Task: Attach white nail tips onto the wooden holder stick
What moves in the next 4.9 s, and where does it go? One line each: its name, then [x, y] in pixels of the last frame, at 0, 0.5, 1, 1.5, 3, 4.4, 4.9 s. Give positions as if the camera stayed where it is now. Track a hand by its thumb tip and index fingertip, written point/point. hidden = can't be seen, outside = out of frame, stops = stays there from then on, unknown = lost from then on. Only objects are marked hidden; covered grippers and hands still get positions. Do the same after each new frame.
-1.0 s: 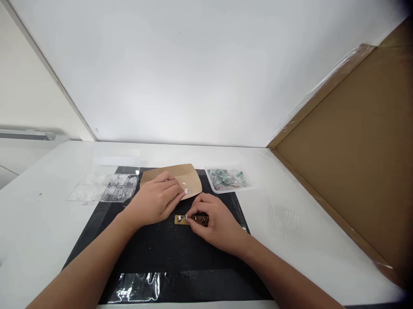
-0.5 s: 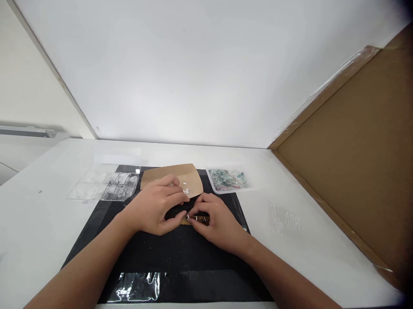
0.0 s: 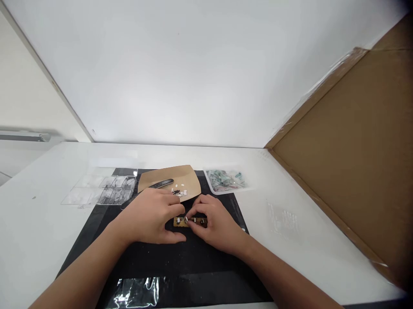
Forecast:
white nail tip on small metal peg: [179, 220] [177, 221] [178, 223] [191, 202] [197, 211] [197, 204] [196, 208]
left hand: [184, 234]/[179, 217] [179, 223]/[178, 220] [176, 225]/[179, 227] [188, 206]/[188, 204] [189, 214]/[194, 213] [194, 205]/[196, 207] [194, 208]/[194, 212]
right hand: [190, 222]/[187, 220] [190, 228]/[189, 216] [189, 232]/[188, 219] [189, 233]/[191, 214] [200, 208]/[198, 217] [201, 205]/[202, 217] [200, 207]/[201, 220]

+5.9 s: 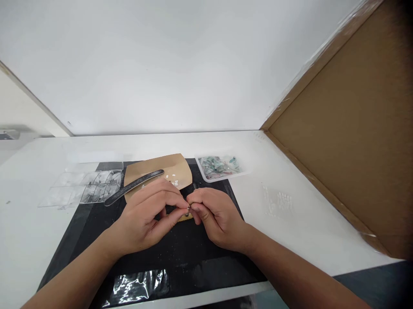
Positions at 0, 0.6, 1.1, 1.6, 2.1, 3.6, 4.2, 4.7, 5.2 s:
white nail tip on small metal peg: [189, 207] [188, 203] [186, 203] [188, 199] [189, 199] [184, 204] [184, 206] [185, 202] [186, 199]
left hand: [183, 209]/[189, 208] [184, 204]/[188, 200] [184, 211]/[188, 200] [181, 202]/[187, 197] [182, 202]/[191, 195] [182, 205]/[181, 209] [181, 207]/[176, 214] [182, 204]/[181, 210] [183, 205]/[188, 201]
right hand: [195, 204]/[194, 219] [193, 204]/[189, 211] [194, 200]/[187, 200] [190, 200]/[189, 202] [192, 201]/[193, 205] [191, 202]/[195, 212] [190, 206]/[189, 212] [190, 205]/[187, 207] [190, 200]/[190, 204]

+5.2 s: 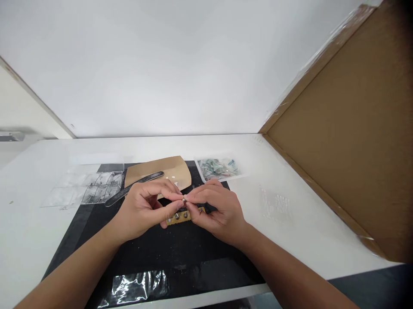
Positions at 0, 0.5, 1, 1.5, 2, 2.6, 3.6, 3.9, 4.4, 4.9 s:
left hand: [182, 206]/[186, 202] [180, 203]/[182, 203] [176, 201]/[181, 201] [182, 204]/[184, 197] [179, 205]/[186, 200] [180, 198]/[185, 193] [180, 201]/[185, 201] stops
right hand: [189, 201]/[189, 205] [188, 206]/[183, 207] [187, 199]/[184, 197] [187, 200]/[184, 202] [188, 210]/[186, 203] [186, 199]/[181, 197] [188, 205]/[191, 207] stops

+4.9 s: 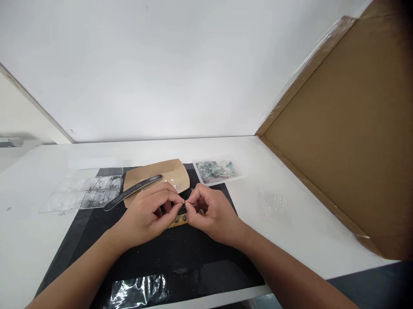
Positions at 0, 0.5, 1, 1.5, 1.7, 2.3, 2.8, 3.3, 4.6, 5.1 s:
white nail tip on small metal peg: [184, 203] [183, 204] [181, 204] [181, 202] [182, 202] [184, 204] [183, 206] [184, 203] [181, 211] [181, 208]
left hand: [178, 205]/[184, 205] [178, 206]/[183, 208] [175, 207]/[178, 209] [178, 205]/[179, 209] [179, 205]/[182, 209] [182, 208]/[183, 209] [181, 209]/[183, 210] [179, 206]/[184, 208] [175, 210]/[178, 213] [174, 208]/[179, 208]
right hand: [186, 208]/[191, 209] [185, 210]/[190, 210] [181, 208]/[186, 210] [182, 204]/[186, 205] [184, 202]/[184, 203] [184, 202]/[183, 202] [183, 204]/[183, 205] [185, 201]/[185, 202] [182, 214]/[178, 203] [181, 213]/[180, 209]

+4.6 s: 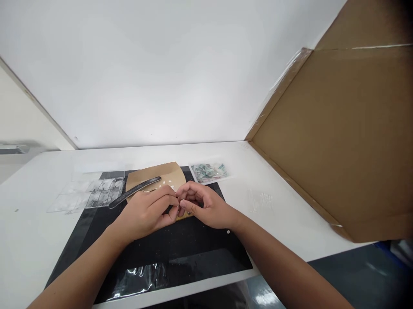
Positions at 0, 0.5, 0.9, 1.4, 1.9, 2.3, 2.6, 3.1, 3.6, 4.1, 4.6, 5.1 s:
white nail tip on small metal peg: [179, 204] [179, 201] [180, 195] [180, 192] [180, 192] [180, 191] [180, 191] [179, 192] [179, 193] stops
left hand: [174, 204]/[177, 206] [173, 202]/[177, 202] [175, 198]/[182, 191] [176, 196]/[182, 191] [175, 197]/[182, 194] [175, 194]/[182, 192] [176, 193]/[180, 190] [175, 194]/[180, 194] [176, 195]/[178, 198] [176, 197]/[177, 202] stops
right hand: [180, 205]/[177, 198] [179, 204]/[178, 203] [184, 195]/[181, 194] [186, 192]/[183, 193] [185, 192]/[183, 192] [185, 190]/[184, 191] [184, 190]/[184, 191] [183, 191]/[184, 192] [183, 192]/[184, 193] stops

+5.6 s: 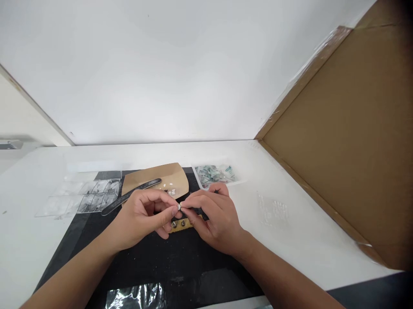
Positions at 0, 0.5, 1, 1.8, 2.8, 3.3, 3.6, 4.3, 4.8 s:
left hand: [180, 209]/[179, 210] [178, 211]/[180, 212] [182, 211]/[179, 215] [176, 207]/[179, 206] [175, 214]/[179, 217] [177, 215]/[178, 218] [176, 216]/[177, 219] [174, 218]/[174, 220] [178, 215]/[178, 216]
right hand: [185, 205]/[184, 207] [187, 208]/[185, 212] [187, 209]/[184, 214] [185, 211]/[182, 212] [180, 217]/[186, 220] [177, 222]/[187, 220] [177, 222]/[186, 220] [179, 222]/[183, 221] [185, 215]/[183, 219]

